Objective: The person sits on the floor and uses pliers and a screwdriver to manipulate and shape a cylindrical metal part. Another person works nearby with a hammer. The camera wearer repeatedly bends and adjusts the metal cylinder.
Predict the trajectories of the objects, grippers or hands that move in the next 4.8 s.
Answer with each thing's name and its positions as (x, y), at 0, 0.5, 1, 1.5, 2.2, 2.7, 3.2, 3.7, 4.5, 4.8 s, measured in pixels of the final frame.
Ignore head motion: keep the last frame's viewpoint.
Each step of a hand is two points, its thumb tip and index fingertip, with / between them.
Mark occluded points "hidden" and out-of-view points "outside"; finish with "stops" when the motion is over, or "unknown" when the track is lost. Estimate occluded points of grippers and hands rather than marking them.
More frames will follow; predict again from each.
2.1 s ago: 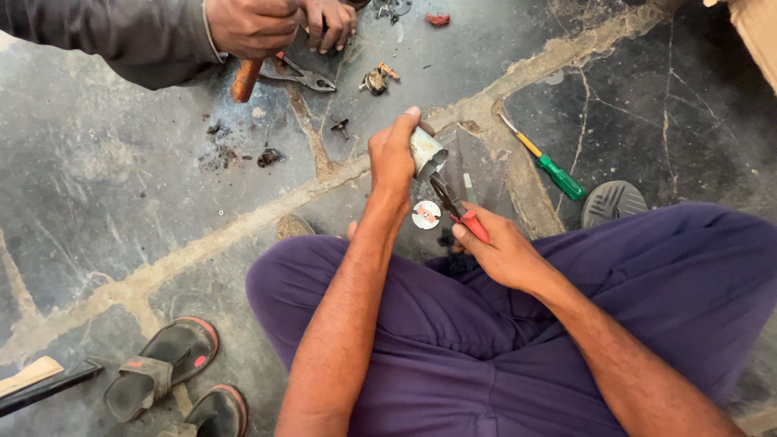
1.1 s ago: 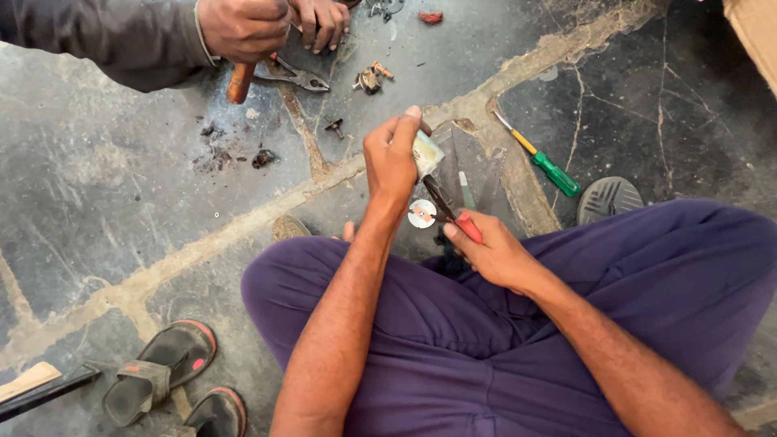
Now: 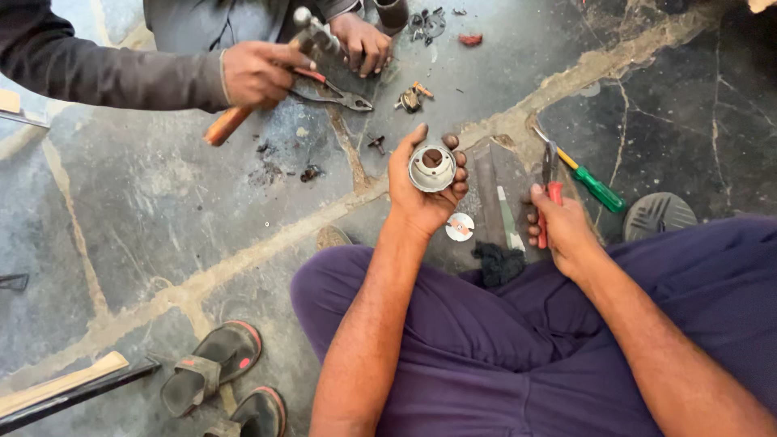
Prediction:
silver metal cylinder: (432, 168) (432, 166) (439, 158) (457, 142) (452, 165) (466, 173) (454, 178) (425, 168) (439, 173) (443, 174)
red-handled pliers: (549, 192) (534, 193) (529, 194) (527, 192) (492, 228) (492, 230) (479, 241) (503, 211) (475, 229) (479, 231)
left hand: (420, 126)/(449, 141) (414, 128)/(448, 141) (410, 126)/(442, 141) (419, 125)/(439, 126) (441, 139)/(445, 130) (466, 140)/(469, 141) (453, 139)/(443, 133) (404, 128)/(414, 136) (433, 130)/(428, 140) (436, 131)/(434, 138)
right hand: (534, 189)/(527, 203) (519, 190)/(517, 208) (510, 195)/(510, 209) (510, 196)/(512, 210) (488, 241)/(484, 246) (486, 244)/(482, 240) (470, 253)/(481, 262) (490, 224)/(492, 210) (471, 245)/(468, 232) (472, 241)/(479, 231)

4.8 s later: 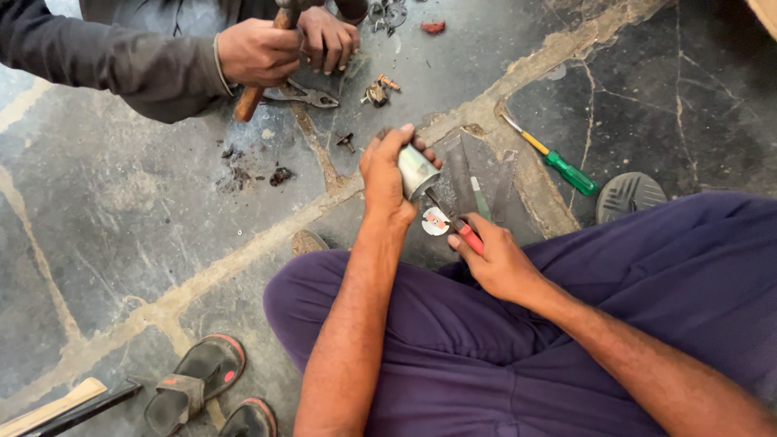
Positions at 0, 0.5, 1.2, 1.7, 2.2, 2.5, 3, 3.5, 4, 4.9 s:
silver metal cylinder: (418, 171) (401, 167) (396, 158) (409, 145) (414, 163) (418, 166) (436, 166) (411, 176) (407, 163) (409, 155)
red-handled pliers: (459, 227) (463, 217) (501, 175) (499, 175) (459, 229) (458, 227) (476, 215) (470, 225) (542, 159) (523, 169)
left hand: (407, 128)/(406, 135) (372, 109)/(404, 133) (357, 123)/(402, 134) (394, 123)/(393, 117) (398, 124)/(399, 105) (407, 129)/(407, 110) (454, 136)/(445, 148) (409, 123)/(416, 141) (380, 122)/(409, 137) (388, 121)/(405, 130)
right hand: (453, 237)/(459, 226) (465, 218)/(461, 194) (487, 175)/(486, 187) (485, 178)/(481, 186) (455, 241)/(448, 242) (453, 242)/(445, 238) (467, 229)/(481, 224) (473, 225)/(475, 213) (526, 159)/(517, 168) (513, 167)/(502, 177)

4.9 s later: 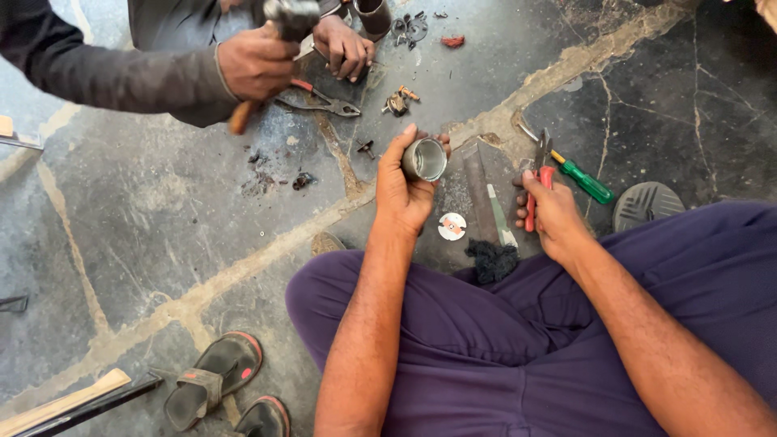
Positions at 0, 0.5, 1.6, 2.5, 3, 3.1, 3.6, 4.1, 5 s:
silver metal cylinder: (424, 160) (443, 155) (437, 179) (435, 181) (440, 178) (439, 178) (443, 179) (443, 183) (434, 176)
red-handled pliers: (538, 177) (539, 179) (483, 230) (495, 232) (478, 235) (480, 234) (481, 233) (479, 239) (472, 238)
left hand: (405, 128)/(421, 137) (419, 135)/(444, 140) (427, 147)/(419, 119) (426, 133)/(436, 151) (425, 134)/(436, 149) (426, 135)/(438, 150) (432, 135)/(442, 150) (430, 135)/(443, 155) (411, 132)/(426, 149)
right hand: (528, 175)/(517, 184) (526, 177)/(516, 188) (481, 245)/(483, 216) (487, 236)/(495, 229) (474, 250)/(470, 235) (475, 249)/(471, 239) (475, 248)/(469, 233) (474, 249)/(474, 238) (466, 255)/(457, 231)

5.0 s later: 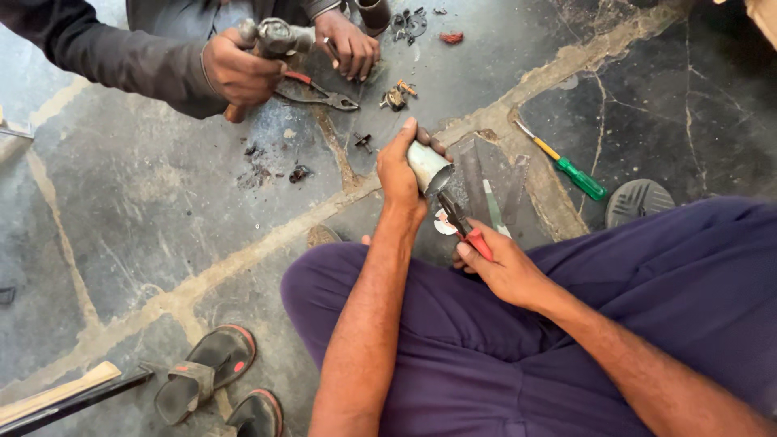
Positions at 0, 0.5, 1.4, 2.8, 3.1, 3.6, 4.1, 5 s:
silver metal cylinder: (430, 168) (431, 169) (423, 167) (420, 124) (422, 126) (446, 136) (439, 139) (441, 128)
red-handled pliers: (466, 231) (467, 235) (465, 229) (534, 177) stops
green and yellow screwdriver: (562, 164) (562, 164) (562, 164) (528, 152) (493, 212) (497, 178) (470, 193) (507, 186)
left hand: (408, 123)/(423, 140) (410, 123)/(425, 141) (384, 122)/(418, 142) (393, 112)/(423, 109) (393, 108)/(431, 109) (420, 112)/(459, 124) (413, 122)/(448, 130) (472, 133)/(437, 108)
right hand: (460, 248)/(452, 224) (463, 249)/(454, 231) (460, 246)/(456, 231) (541, 172)/(563, 148) (503, 242)/(533, 224) (514, 199)/(532, 180) (486, 215)/(494, 202) (510, 203)/(519, 164)

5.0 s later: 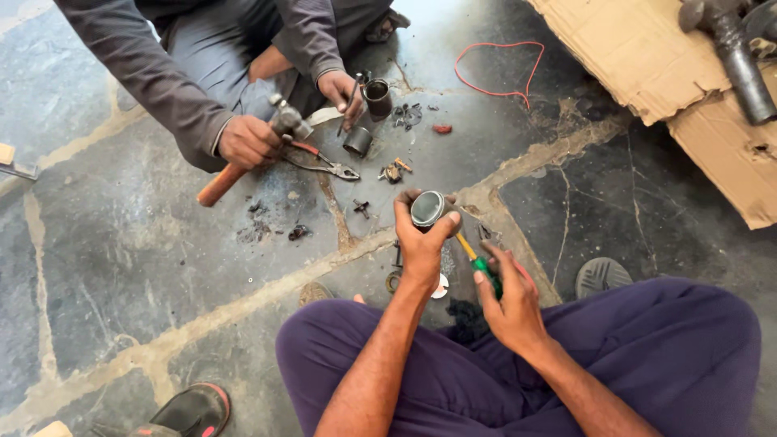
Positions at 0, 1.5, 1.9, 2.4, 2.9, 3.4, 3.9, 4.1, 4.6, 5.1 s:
silver metal cylinder: (429, 209) (447, 258) (456, 274) (469, 274) (428, 239) (433, 226) (432, 229) (435, 240) (445, 249) (429, 238)
green and yellow screwdriver: (478, 262) (494, 351) (499, 357) (473, 313) (474, 296) (469, 283) (473, 289) (473, 288) (452, 293) (461, 286)
left hand: (454, 214)/(426, 193) (435, 227)/(458, 237) (459, 246)/(475, 254) (465, 246)/(473, 252) (443, 221)/(434, 220) (465, 225)/(433, 211) (459, 225)/(436, 218) (453, 226)/(439, 227) (452, 228)/(448, 237) (420, 219)/(427, 223)
right hand: (482, 276)/(489, 244) (505, 371)/(498, 337) (496, 369)/(496, 338) (470, 324)/(487, 310) (480, 312)/(476, 281) (470, 290)/(469, 276) (471, 290)/(472, 275) (473, 285)/(476, 262) (447, 299)/(457, 279) (464, 309)/(470, 280)

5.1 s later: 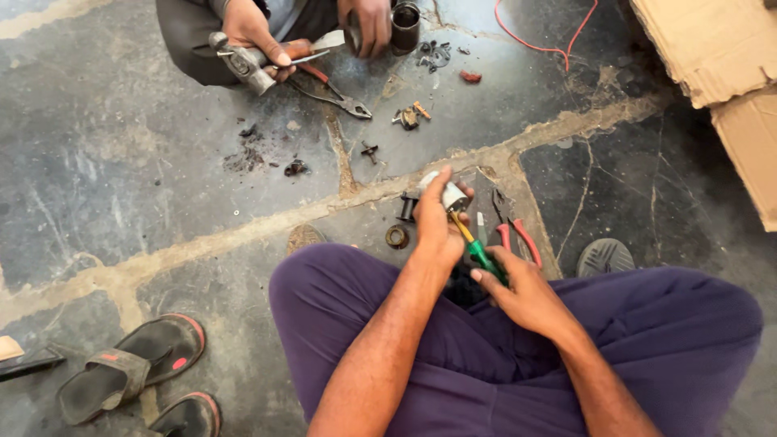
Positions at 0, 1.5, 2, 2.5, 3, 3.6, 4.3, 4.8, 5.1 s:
silver metal cylinder: (447, 193) (461, 189) (465, 182) (460, 182) (449, 186) (450, 186) (466, 185) (493, 195) (511, 179)
green and yellow screwdriver: (475, 248) (576, 223) (587, 218) (578, 224) (674, 215) (682, 215) (612, 210) (532, 221) (493, 230)
left hand: (442, 172)/(446, 177) (443, 169)/(473, 177) (444, 171)/(471, 175) (446, 171)/(467, 179) (433, 165)/(457, 173) (429, 170)/(457, 174) (505, 194)/(460, 167) (499, 196)/(494, 162) (486, 194)/(522, 152)
right hand: (476, 271)/(483, 243) (506, 269)/(529, 271) (509, 269)/(531, 269) (502, 265)/(518, 259) (554, 268)/(599, 272) (633, 269)/(662, 282) (629, 233)/(650, 236) (530, 222)/(537, 218) (485, 254)/(516, 217)

